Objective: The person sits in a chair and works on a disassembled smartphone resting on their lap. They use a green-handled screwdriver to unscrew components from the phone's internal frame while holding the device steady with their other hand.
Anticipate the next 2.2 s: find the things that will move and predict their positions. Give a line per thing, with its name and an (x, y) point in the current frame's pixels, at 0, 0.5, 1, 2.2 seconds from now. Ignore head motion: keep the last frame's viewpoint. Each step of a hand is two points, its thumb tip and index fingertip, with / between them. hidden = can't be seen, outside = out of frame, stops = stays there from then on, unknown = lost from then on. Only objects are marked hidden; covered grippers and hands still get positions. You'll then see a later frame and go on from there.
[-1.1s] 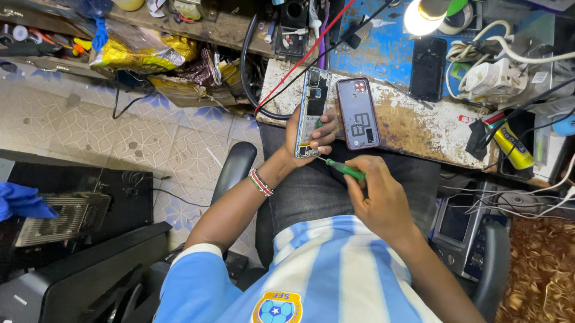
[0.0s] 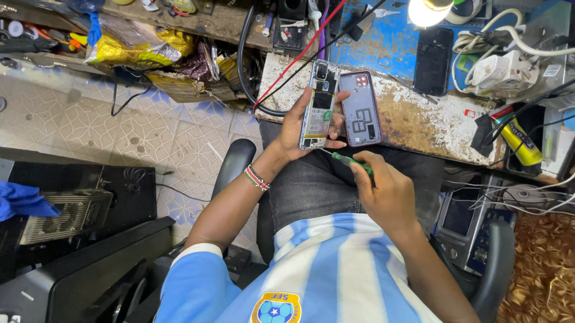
disassembled smartphone: (319, 105) (317, 104) (333, 122) (324, 115)
green-handled screwdriver: (347, 161) (355, 159) (379, 142) (392, 110)
left hand: (306, 89)/(348, 95) (307, 88)/(348, 94) (335, 108)/(364, 121) (313, 96)/(356, 107)
right hand: (353, 164)/(355, 156) (362, 163)/(361, 156) (382, 147)/(381, 142) (389, 134)/(392, 117)

